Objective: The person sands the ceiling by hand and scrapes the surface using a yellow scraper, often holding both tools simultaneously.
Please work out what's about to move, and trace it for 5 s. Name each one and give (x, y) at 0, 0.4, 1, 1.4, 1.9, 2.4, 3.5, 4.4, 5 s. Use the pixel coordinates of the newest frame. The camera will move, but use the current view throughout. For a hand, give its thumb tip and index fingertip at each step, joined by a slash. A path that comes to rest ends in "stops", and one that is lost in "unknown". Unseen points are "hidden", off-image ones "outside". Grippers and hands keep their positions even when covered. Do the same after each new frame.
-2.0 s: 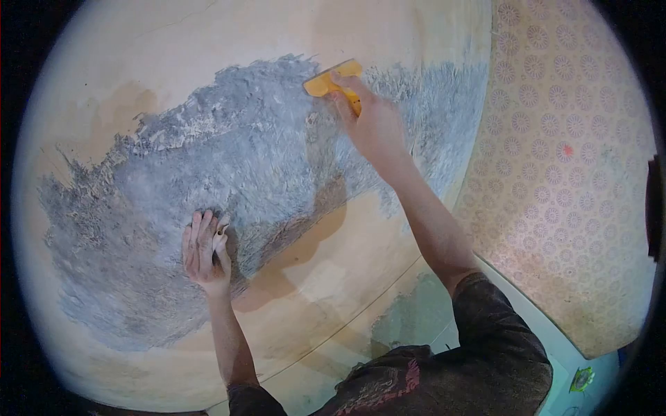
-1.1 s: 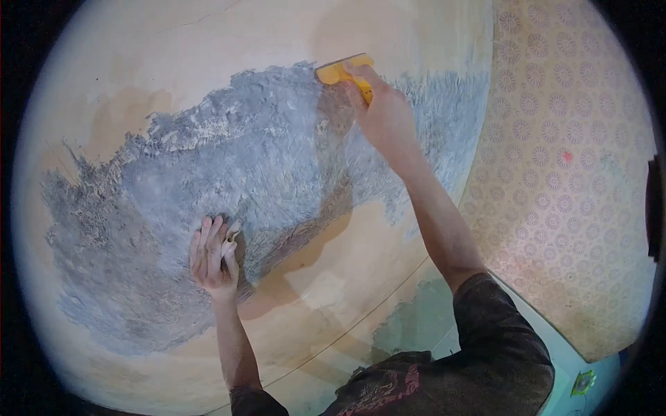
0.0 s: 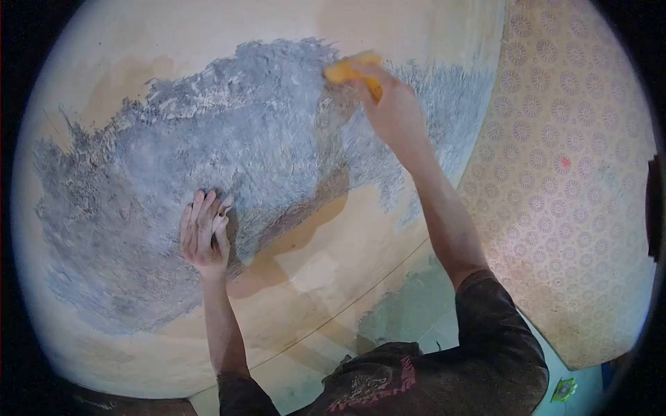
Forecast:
yellow scraper: (356, 71) (357, 68) (356, 75) (354, 69) (354, 72) (387, 198) (468, 249) (416, 280) (345, 337)
folded sandpaper: (221, 217) (225, 217) (226, 217) (230, 213) (230, 216) (232, 216) (331, 61) (323, 292) (322, 352)
left hand: (219, 214)/(215, 201) (222, 216)/(218, 204) (220, 217)/(219, 203) (223, 218)/(221, 205) (226, 217)/(223, 205) (228, 216)/(224, 203) (334, 57)/(343, 44) (348, 351)/(352, 353) (323, 348)/(331, 344)
right hand: (355, 86)/(358, 72) (356, 89)/(358, 73) (356, 86)/(358, 70) (354, 89)/(357, 73) (355, 84)/(357, 68) (389, 206)/(387, 192) (469, 253)/(467, 248) (421, 286)/(413, 278) (353, 341)/(340, 332)

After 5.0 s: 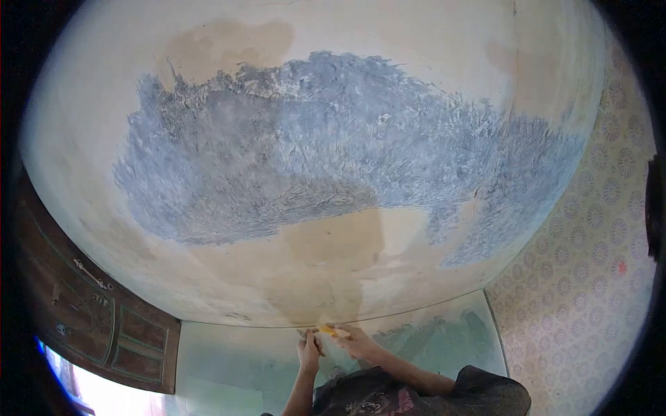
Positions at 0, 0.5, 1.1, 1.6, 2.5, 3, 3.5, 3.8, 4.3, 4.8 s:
yellow scraper: (330, 331) (371, 313) (367, 310) (364, 307) (442, 281) (471, 222) (462, 222) (462, 224) (463, 222) (467, 217)
folded sandpaper: (307, 335) (313, 316) (254, 236) (264, 231) (303, 238) (411, 198) stops
left hand: (309, 331)/(319, 333) (318, 310)/(326, 309) (256, 226)/(242, 205) (263, 222)/(247, 202) (308, 228)/(296, 206) (410, 192)/(407, 169) (410, 190)/(406, 169) (412, 193)/(407, 171) stops
right hand: (333, 337)/(329, 325) (372, 323)/(372, 311) (367, 320)/(370, 307) (361, 315)/(364, 302) (440, 286)/(447, 272) (467, 235)/(472, 220) (456, 229)/(460, 216) (458, 236)/(461, 221) (457, 231)/(461, 218) (463, 229)/(466, 216)

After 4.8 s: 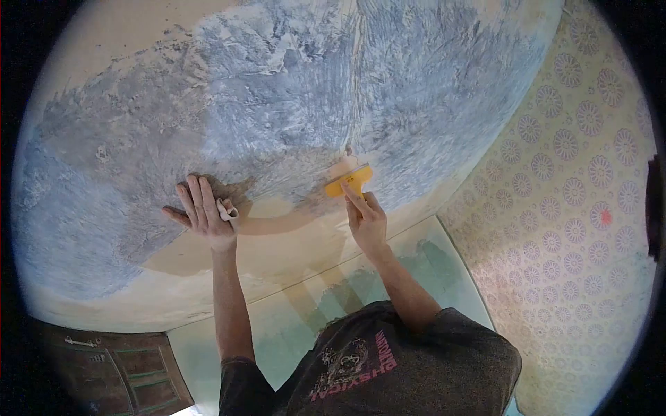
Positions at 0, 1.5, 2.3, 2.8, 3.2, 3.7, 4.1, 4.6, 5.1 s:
yellow scraper: (350, 183) (348, 175) (345, 185) (344, 191) (345, 193) (345, 185) (291, 54) (226, 44) (230, 63)
folded sandpaper: (228, 211) (229, 210) (229, 209) (229, 209) (229, 208) (231, 206) (179, 245) (140, 257) (141, 257)
left hand: (219, 200)/(202, 176) (221, 201)/(202, 178) (220, 199)/(201, 176) (224, 200)/(202, 176) (226, 200)/(202, 176) (225, 202)/(203, 176) (178, 232)/(167, 199) (137, 242)/(130, 216) (138, 246)/(134, 217)
right hand: (349, 201)/(346, 183) (344, 197)/(342, 181) (342, 201)/(340, 185) (341, 208)/(340, 193) (343, 209)/(341, 194) (340, 199)/(343, 175) (300, 100)/(280, 45) (230, 73)/(216, 28) (231, 98)/(226, 53)

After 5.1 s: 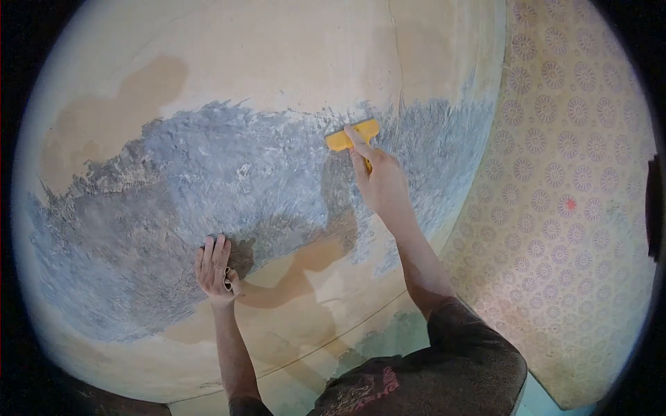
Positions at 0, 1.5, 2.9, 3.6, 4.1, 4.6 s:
yellow scraper: (354, 137) (359, 120) (346, 128) (337, 132) (314, 118) (292, 140)
folded sandpaper: (228, 279) (229, 281) (232, 282) (219, 285) (145, 286) (156, 286)
left hand: (227, 268)/(225, 243) (229, 265)/(228, 243) (231, 271)/(232, 250) (228, 273)/(234, 255) (146, 272)/(150, 245) (157, 272)/(162, 251)
right hand: (353, 156)/(351, 131) (357, 138)/(356, 121) (345, 147)/(345, 129) (331, 147)/(333, 131) (308, 138)/(312, 119) (290, 154)/(291, 136)

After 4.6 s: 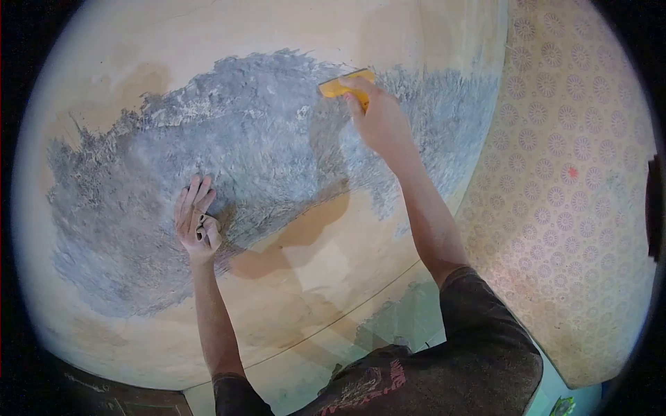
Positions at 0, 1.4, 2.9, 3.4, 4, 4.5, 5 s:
yellow scraper: (350, 85) (302, 63) (309, 67) (318, 70) (327, 54) (333, 49) (363, 306)
folded sandpaper: (202, 228) (204, 226) (208, 232) (207, 233) (206, 234) (204, 233) (298, 311)
left hand: (205, 212)/(211, 191) (209, 213)/(213, 196) (211, 215)/(215, 203) (210, 220)/(213, 208) (210, 224)/(213, 210) (209, 221)/(213, 208) (302, 303)/(307, 305)
right hand: (349, 96)/(348, 83) (303, 81)/(302, 66) (308, 72)/(307, 58) (316, 81)/(317, 66) (327, 76)/(327, 62) (331, 67)/(331, 52) (361, 307)/(358, 304)

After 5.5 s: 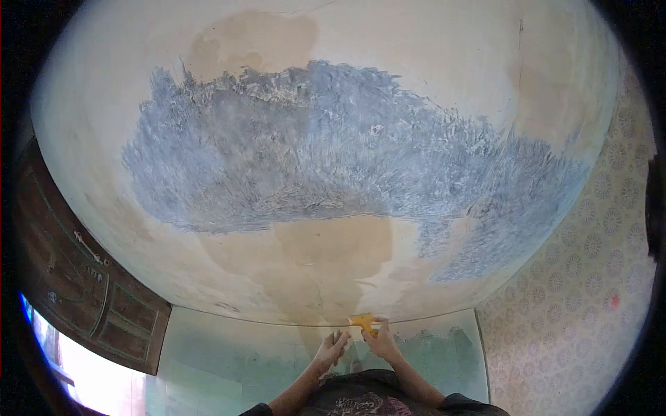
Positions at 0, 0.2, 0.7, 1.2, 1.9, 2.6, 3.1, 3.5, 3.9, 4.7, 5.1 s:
yellow scraper: (363, 321) (361, 309) (368, 310) (333, 295) (308, 152) (288, 105) (284, 99) (285, 96) (289, 99) (294, 97) (297, 101)
folded sandpaper: (337, 337) (345, 317) (349, 322) (311, 306) (221, 215) (187, 166) (185, 168) (187, 167) (186, 169) (190, 172) (189, 174)
left hand: (346, 333)/(348, 340) (358, 313)/(358, 318) (366, 311)/(365, 318) (329, 300)/(330, 304) (231, 203)/(237, 195) (193, 154)/(200, 143) (192, 156)/(199, 147) (192, 155)/(198, 147) (193, 155)/(200, 147) (192, 159)/(203, 149) (191, 160)/(203, 151)
right hand: (363, 331)/(372, 321) (358, 322)/(365, 316) (372, 328)/(375, 325) (337, 312)/(343, 302) (313, 186)/(306, 154) (294, 140)/(283, 113) (294, 132)/(281, 107) (294, 128)/(281, 105) (300, 128)/(282, 103) (304, 126)/(288, 99) (307, 130)/(296, 102)

